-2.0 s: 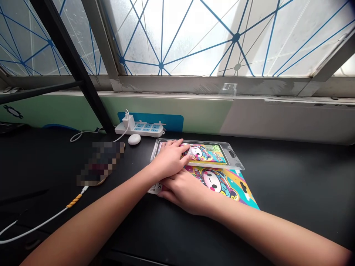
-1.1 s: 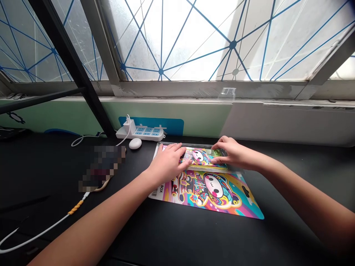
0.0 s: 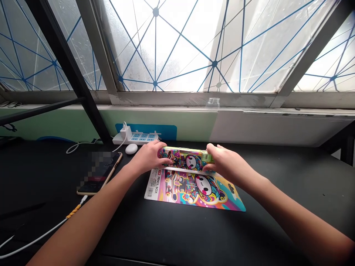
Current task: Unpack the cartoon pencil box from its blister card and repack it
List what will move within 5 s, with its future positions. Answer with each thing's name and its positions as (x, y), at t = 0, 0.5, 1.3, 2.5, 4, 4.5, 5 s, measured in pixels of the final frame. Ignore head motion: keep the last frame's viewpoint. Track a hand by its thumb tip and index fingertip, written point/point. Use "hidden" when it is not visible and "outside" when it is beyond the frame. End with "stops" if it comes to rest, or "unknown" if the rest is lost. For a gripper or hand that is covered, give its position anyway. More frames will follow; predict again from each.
cartoon pencil box: (185, 159) (196, 188) (201, 184) (202, 187) (195, 182) (192, 181) (190, 180)
left hand: (172, 160)/(167, 149) (162, 196)/(172, 193) (163, 199)/(164, 173) (166, 183)/(169, 179) (163, 191)/(160, 161) (162, 196)/(160, 161) (160, 198)/(158, 161)
right hand: (203, 164)/(208, 159) (239, 205)/(222, 202) (229, 192)/(217, 175) (232, 189)/(223, 179) (227, 208)/(229, 194) (214, 189)/(212, 174) (184, 171)/(184, 173)

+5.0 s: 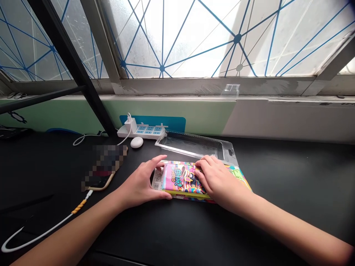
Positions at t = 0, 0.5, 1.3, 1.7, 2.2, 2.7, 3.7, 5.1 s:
cartoon pencil box: (202, 180) (200, 184) (205, 186) (205, 184) (204, 151) (193, 145) (195, 150) (186, 151)
printed cartoon backing card: (200, 186) (200, 186) (200, 186) (200, 186) (200, 186) (200, 186) (205, 183) (218, 209)
left hand: (169, 198)/(166, 158) (169, 189)/(173, 173) (167, 187)/(170, 164) (164, 185)/(165, 156) (178, 153)/(168, 128) (174, 143)/(167, 132) (174, 155)/(182, 147) (188, 159)/(186, 148)
right hand: (195, 170)/(195, 171) (204, 181)/(201, 176) (258, 235)/(240, 173) (248, 204)/(238, 169) (238, 174)/(243, 149) (217, 157)/(218, 141) (204, 226)/(189, 184) (204, 185)/(212, 184)

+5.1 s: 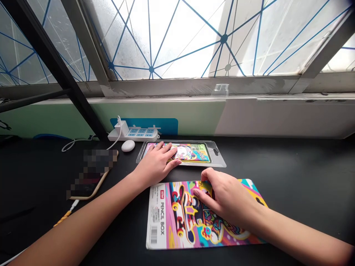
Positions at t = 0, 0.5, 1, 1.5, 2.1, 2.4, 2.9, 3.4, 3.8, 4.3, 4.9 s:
cartoon pencil box: (177, 153) (172, 162) (173, 167) (175, 169) (176, 169) (176, 171) (179, 173) (178, 172) (178, 172) (178, 175) (180, 177)
clear plastic blister tray: (181, 154) (175, 164) (176, 169) (178, 172) (179, 172) (180, 173) (181, 175) (181, 174) (181, 174) (181, 177) (182, 179)
printed cartoon backing card: (208, 213) (247, 176) (244, 183) (257, 182) (263, 182) (262, 184) (259, 184) (278, 177) (261, 185) (259, 190) (260, 198)
left hand: (180, 161)/(178, 149) (177, 161)/(173, 164) (177, 168)/(170, 169) (179, 173)/(180, 164) (179, 175)/(183, 164) (183, 178)/(185, 166) (185, 180)/(188, 166) (183, 181)/(188, 167) (184, 181)/(188, 167) (188, 184)/(190, 169) (191, 189)/(194, 173)
right hand: (196, 187)/(204, 186) (225, 161)/(239, 166) (215, 163)/(222, 169) (227, 165)/(236, 168) (221, 164)/(233, 167) (217, 162)/(229, 166) (218, 164)/(231, 167) (224, 160)/(236, 163) (217, 163)/(229, 167) (218, 168)/(230, 172) (216, 170)/(221, 173)

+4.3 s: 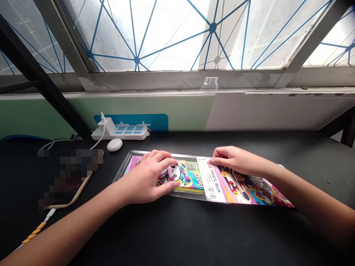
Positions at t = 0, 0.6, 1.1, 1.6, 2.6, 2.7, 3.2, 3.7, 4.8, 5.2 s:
cartoon pencil box: (166, 173) (168, 175) (178, 181) (184, 179) hidden hidden hidden hidden hidden hidden
clear plastic blister tray: (169, 175) (170, 178) (180, 184) (185, 182) hidden hidden hidden hidden hidden hidden
printed cartoon backing card: (246, 183) (246, 191) (253, 189) (251, 186) (198, 174) (199, 173) (197, 174) (197, 172) (195, 170) (191, 167)
left hand: (177, 182)/(179, 166) (180, 187)/(183, 170) (149, 140)/(153, 139) (135, 143)/(148, 137) (134, 140)/(148, 138) (136, 140)/(148, 139) (149, 161)/(154, 143) (153, 153)/(152, 145) (150, 151)/(150, 147) (140, 137)/(153, 148)
right hand: (207, 163)/(219, 166) (205, 166)/(210, 168) (212, 167)/(223, 169) (212, 162)/(211, 157) (174, 151)/(179, 134) (197, 146)/(202, 133) (209, 152)/(209, 157) (209, 152)/(223, 161) (211, 150)/(220, 157) (217, 147)/(228, 150)

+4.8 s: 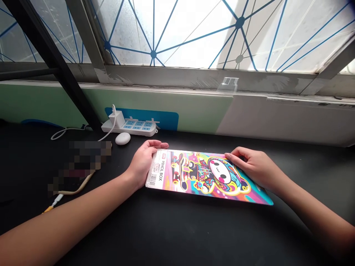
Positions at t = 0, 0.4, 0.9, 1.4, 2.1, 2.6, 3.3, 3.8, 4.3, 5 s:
cartoon pencil box: hidden hidden (198, 156) (203, 164) (194, 164) (202, 166) (202, 156) hidden hidden hidden
clear plastic blister tray: hidden hidden (199, 156) (204, 165) (196, 167) (204, 167) (203, 155) hidden hidden hidden
printed cartoon backing card: (205, 174) (202, 170) (198, 168) (204, 176) (199, 179) (205, 164) (205, 149) (215, 160) (206, 162) (206, 162)
left hand: (158, 149)/(160, 144) (151, 133)/(162, 145) (140, 140)/(157, 146) (174, 163)/(171, 166) (177, 178)/(182, 152) (177, 171)/(189, 151) (176, 157)/(175, 142) (179, 169)/(182, 171) (160, 148)/(162, 138) (159, 154)/(163, 143)
right hand: (225, 155)/(232, 164) (234, 152)/(245, 157) (232, 166)/(257, 169) (237, 178)/(242, 179) (222, 183)/(226, 186) (223, 172)/(226, 149) (235, 163)/(232, 153) (223, 169)/(211, 160) (213, 178)/(207, 169) (193, 184)/(192, 159)

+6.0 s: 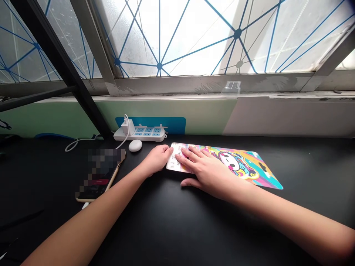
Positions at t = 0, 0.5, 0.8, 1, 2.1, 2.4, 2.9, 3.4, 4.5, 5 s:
cartoon pencil box: hidden hidden hidden hidden hidden hidden hidden (171, 155) (173, 154) (196, 157)
clear plastic blister tray: hidden hidden hidden hidden hidden hidden hidden (167, 156) (172, 157) (196, 159)
printed cartoon backing card: (221, 163) (222, 163) (219, 162) (215, 163) (215, 162) (216, 161) (218, 161) hidden (232, 159) (261, 164)
left hand: (177, 149)/(171, 157) (177, 148)/(172, 157) (177, 149)/(171, 157) (176, 150)/(168, 157) (167, 157)/(160, 159) (171, 154)/(162, 157) (174, 152)/(165, 155) (169, 149)/(161, 153) (172, 149)/(168, 138) (171, 148)/(169, 136)
right hand: (181, 182)/(177, 155) (193, 186)/(186, 156) (214, 185)/(205, 161) (251, 166)/(246, 162) (254, 161)/(264, 171) (254, 157)/(268, 170) (254, 156)/(264, 170) unknown

